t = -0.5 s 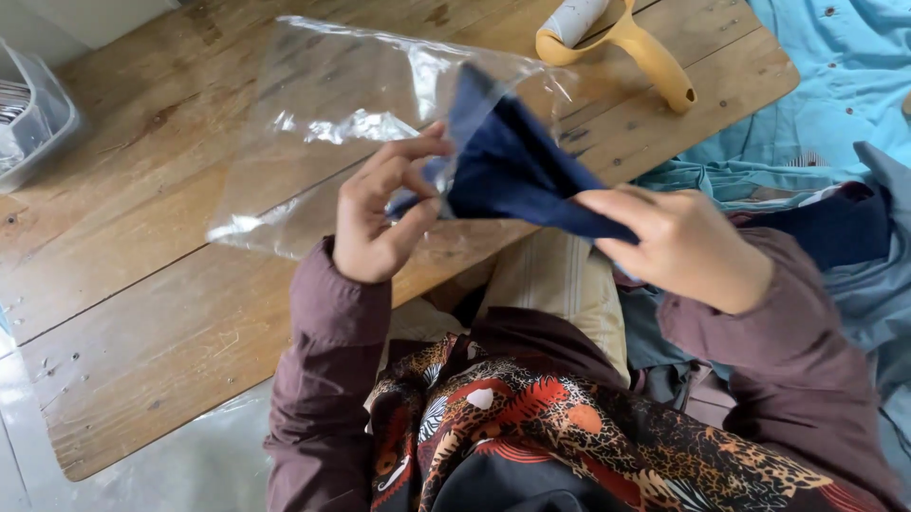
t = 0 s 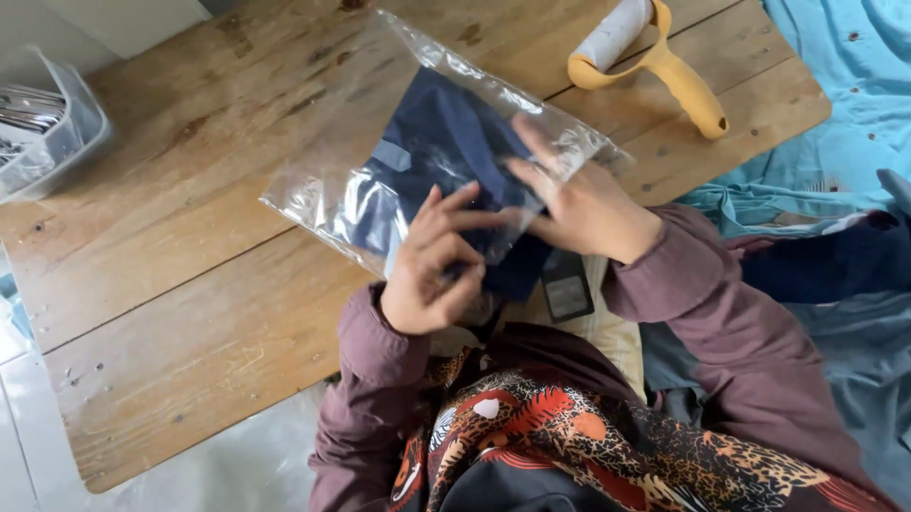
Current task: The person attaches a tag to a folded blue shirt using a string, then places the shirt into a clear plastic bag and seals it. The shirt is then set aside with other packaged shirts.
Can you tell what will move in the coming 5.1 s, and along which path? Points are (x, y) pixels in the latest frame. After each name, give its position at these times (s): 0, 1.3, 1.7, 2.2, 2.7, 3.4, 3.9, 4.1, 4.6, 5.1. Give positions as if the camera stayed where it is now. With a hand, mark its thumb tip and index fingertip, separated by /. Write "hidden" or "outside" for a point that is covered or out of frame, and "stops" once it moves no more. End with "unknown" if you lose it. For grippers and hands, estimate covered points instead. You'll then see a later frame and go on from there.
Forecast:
folded navy blue shirt: (444, 178) (411, 145) (418, 148) (420, 145) (417, 147) (420, 153) (411, 164) (408, 165) (399, 164) (404, 175)
clear plastic bag: (434, 156) (429, 158) (437, 165) (437, 159) (433, 161) (439, 169) (426, 185) (415, 177) (399, 164) (404, 175)
left hand: (485, 263)/(479, 267) (448, 238)/(418, 177) (488, 266)/(448, 195) (509, 300)/(475, 229) (485, 265)/(463, 235) (500, 356)/(490, 277) (413, 336)/(422, 319) (394, 330)/(407, 325) (351, 283)/(360, 286) (353, 290)/(355, 295)
right hand: (502, 226)/(509, 161) (451, 254)/(432, 182) (532, 298)/(521, 227) (525, 296)/(518, 231) (551, 205)/(550, 206) (583, 212)/(591, 187) (590, 247)/(570, 220) (580, 212)/(569, 206) (526, 150)/(533, 141) (521, 153)/(531, 149)

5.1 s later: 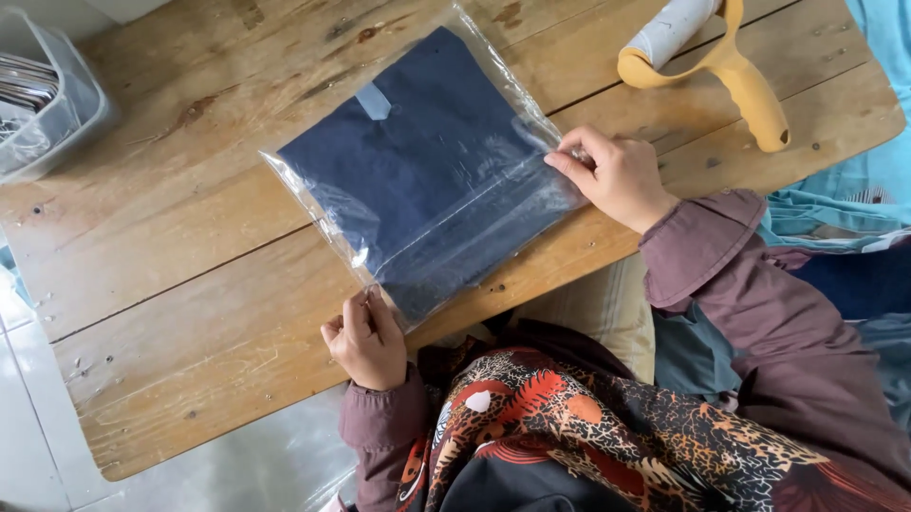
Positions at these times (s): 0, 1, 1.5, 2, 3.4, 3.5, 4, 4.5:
folded navy blue shirt: (427, 174) (414, 168) (375, 156) (427, 211) (437, 209) (438, 205) (420, 229) (490, 224)
clear plastic bag: (427, 174) (414, 168) (375, 157) (427, 211) (436, 206) (438, 202) (422, 226) (490, 223)
left hand: (371, 292)/(374, 297) (472, 302)/(446, 240) (335, 254)/(337, 236) (197, 161)/(216, 175) (437, 170)/(374, 117) (437, 171)/(374, 116) (312, 196)/(272, 183) (374, 180)/(366, 178)
right hand: (553, 154)/(564, 150) (506, 258)/(485, 184) (533, 174)/(501, 157) unknown

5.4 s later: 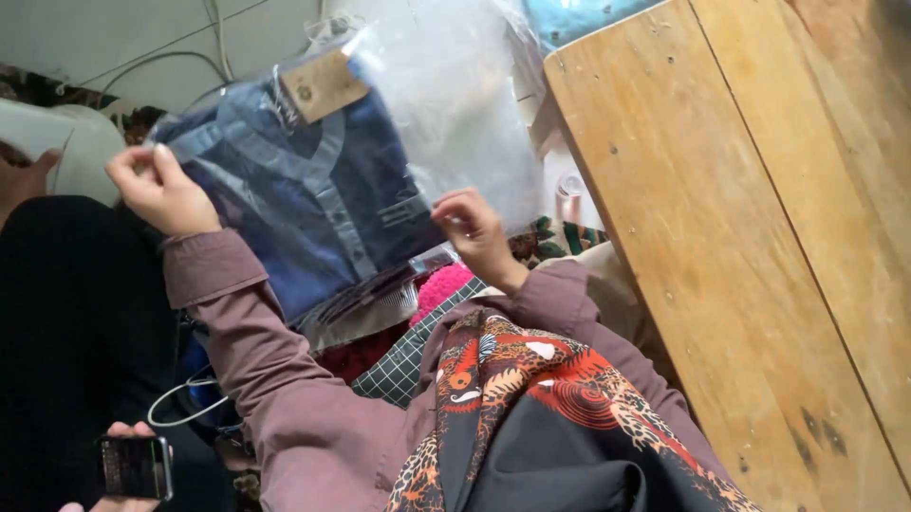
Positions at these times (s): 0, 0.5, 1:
left hand: (155, 152)/(148, 155) (286, 175)/(236, 152) (387, 141)/(365, 100)
right hand: (438, 219)/(436, 218) (427, 267)/(415, 245) (477, 273)/(476, 251)

